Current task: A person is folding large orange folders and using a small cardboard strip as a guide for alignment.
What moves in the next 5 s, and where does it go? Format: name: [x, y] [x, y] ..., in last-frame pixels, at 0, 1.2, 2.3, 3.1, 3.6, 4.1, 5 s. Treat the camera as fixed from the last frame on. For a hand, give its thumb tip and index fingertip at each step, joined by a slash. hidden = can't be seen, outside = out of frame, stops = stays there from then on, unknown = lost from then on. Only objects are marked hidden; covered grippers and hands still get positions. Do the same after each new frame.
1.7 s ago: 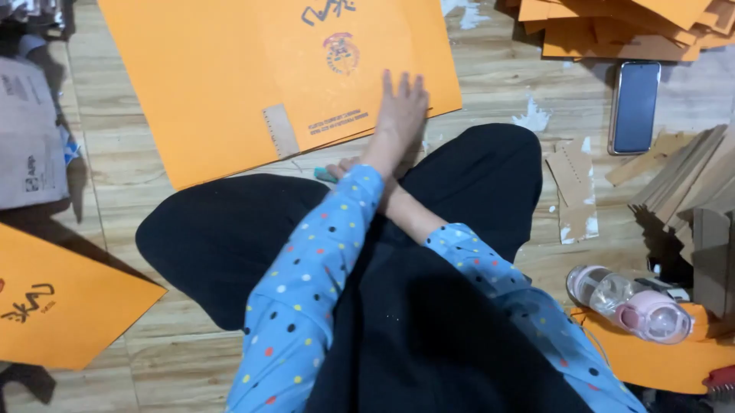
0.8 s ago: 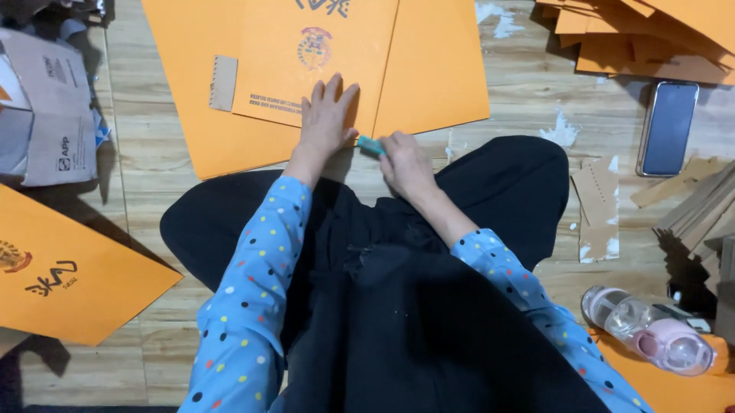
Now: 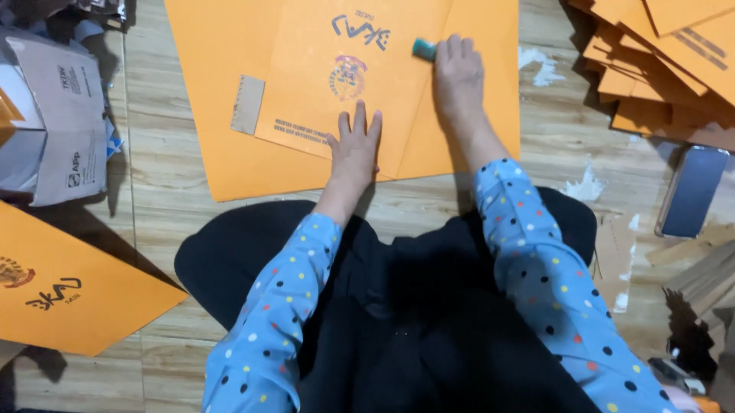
orange printed folder: [350, 71] [352, 78] [352, 78] [349, 92] [346, 91] [714, 22] [701, 55]
small perforated cardboard strip: [247, 104] [247, 104] [247, 104] [247, 104] [276, 126] [251, 143] [206, 175]
teal rectangular creasing tool: [426, 50] [394, 175] [401, 174] [404, 222] stops
left hand: [374, 169]/[377, 113] [366, 167]/[380, 118] [355, 198]/[373, 168] [357, 194]/[372, 168] [330, 162]/[323, 133] [247, 163]/[207, 142] [374, 177]/[375, 167]
right hand: [446, 56]/[443, 60] [410, 180]/[411, 181] [414, 180]/[414, 174] [405, 155]/[405, 148] [425, 148]/[432, 129] outside [538, 138]/[532, 131]

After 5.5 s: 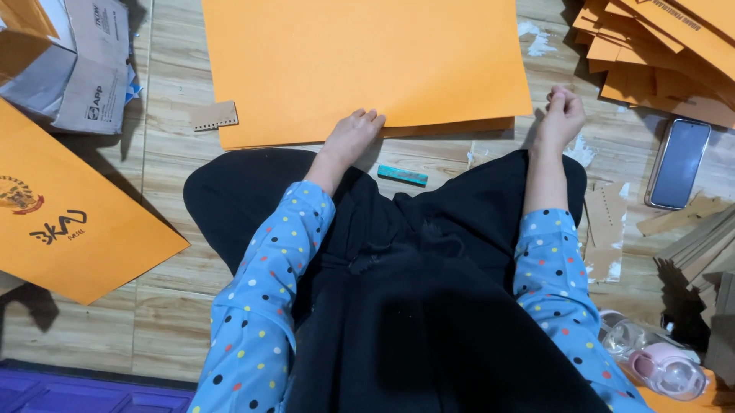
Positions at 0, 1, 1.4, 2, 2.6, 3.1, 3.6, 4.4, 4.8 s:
orange printed folder: [365, 60] [363, 23] [353, 7] [352, 18] [344, 26] [414, 15] [429, 4] outside [405, 26]
left hand: [371, 129]/[379, 123] [365, 115]/[352, 78] [402, 83]/[404, 72] [429, 63]/[428, 58] [427, 87]/[427, 85] [309, 86]/[265, 63] [245, 18]/outside [291, 45]/[264, 30] [336, 77]/[327, 68]
right hand: [555, 92]/[553, 87] [509, 36]/[514, 45] [431, 61]/[447, 10] [412, 79]/[441, 14] [418, 9]/outside [599, 9]/outside [603, 45]/[609, 25] [639, 22]/[643, 33] [397, 87]/[391, 55]

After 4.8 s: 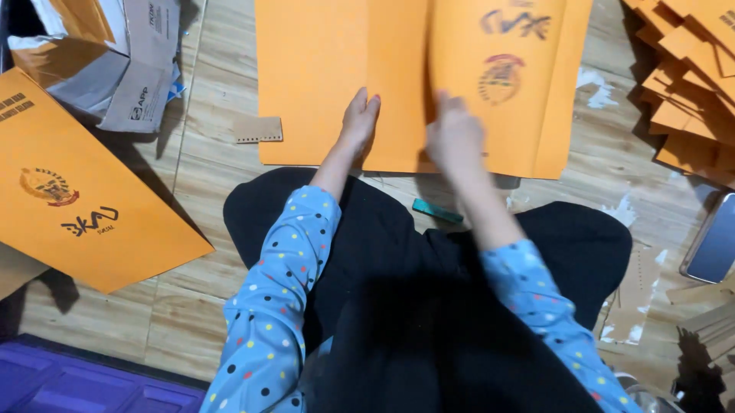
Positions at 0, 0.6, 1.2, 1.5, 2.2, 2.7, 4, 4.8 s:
orange printed folder: [471, 75] [451, 84] [447, 91] [449, 89] [452, 91] [452, 89] [461, 88] [463, 101]
small perforated cardboard strip: [258, 130] [258, 130] [258, 130] [258, 130] [258, 130] [258, 130] [315, 101] [320, 108]
left hand: [381, 98]/[371, 86] [387, 106]/[385, 99] [379, 107]/[368, 102] [381, 107]/[363, 105] [379, 106]/[365, 104] [377, 108]/[361, 101] [353, 139]/[341, 107] [399, 137]/[382, 122]
right hand: [446, 125]/[445, 91] [461, 103]/[516, 64] [453, 106]/[511, 68] [458, 106]/[515, 67] [460, 105]/[517, 67] [460, 106]/[517, 68] [492, 98]/[550, 72] [515, 151]/[539, 127]

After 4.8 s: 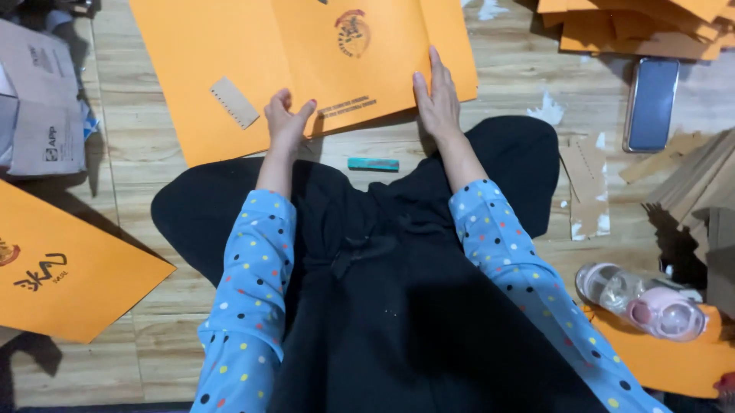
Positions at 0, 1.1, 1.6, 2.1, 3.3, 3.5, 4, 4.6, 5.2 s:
orange printed folder: [356, 46] [345, 46] [338, 45] outside [362, 16] [357, 18] [351, 26] [363, 25] [362, 30]
left hand: [313, 101]/[296, 94] [254, 56]/[258, 43] [198, 62]/[189, 63] [149, 51]/[128, 25] [287, 81]/[274, 67] [282, 80]/[273, 67] [308, 57]/[303, 69] [310, 58]/[303, 55] [255, 124]/[218, 78]
right hand: [417, 76]/[434, 48] [474, 46]/[439, 60] [476, 52]/[481, 46] outside [461, 8]/outside [364, 53]/[364, 17] [323, 95]/[325, 61] [373, 45]/outside [368, 50]/outside

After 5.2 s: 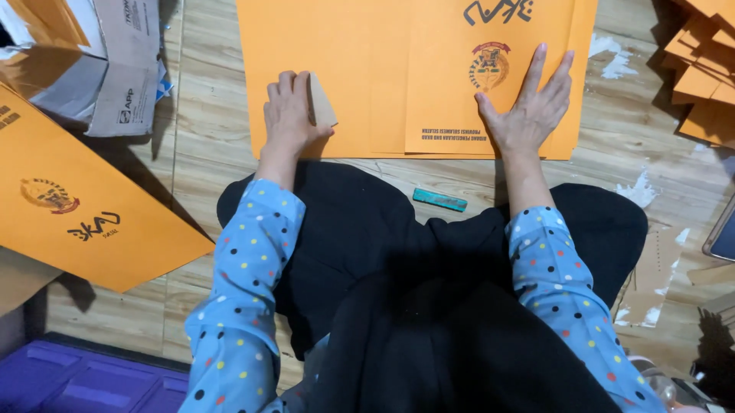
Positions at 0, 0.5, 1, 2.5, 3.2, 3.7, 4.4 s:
small perforated cardboard strip: [320, 103] [382, 121] [386, 122] [373, 96] [337, 119] [350, 123] [386, 121]
left hand: [331, 132]/[306, 76] [385, 151]/[377, 91] [384, 149]/[384, 95] [352, 83]/[360, 93] [283, 64]/[377, 55] [347, 92]/[384, 75] [377, 134]/[364, 129]

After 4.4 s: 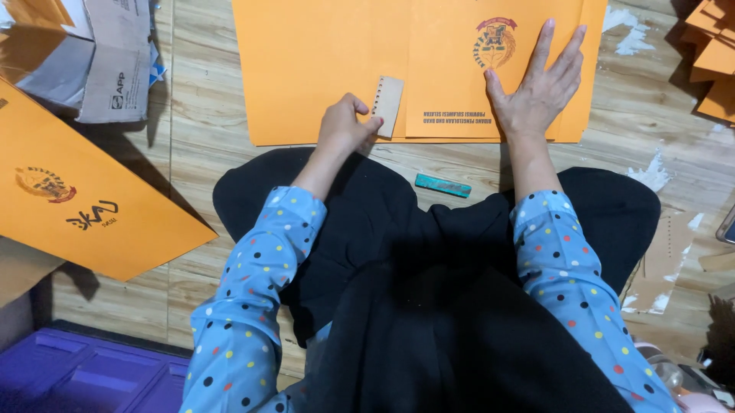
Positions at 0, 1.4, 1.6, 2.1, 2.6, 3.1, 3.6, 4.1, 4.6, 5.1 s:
left hand: [377, 120]/[363, 116] [388, 143]/[393, 88] [387, 143]/[393, 88] [384, 139]/[392, 93] [383, 140]/[390, 89] [382, 139]/[390, 91] [376, 126]/[389, 93] [382, 140]/[387, 96] stops

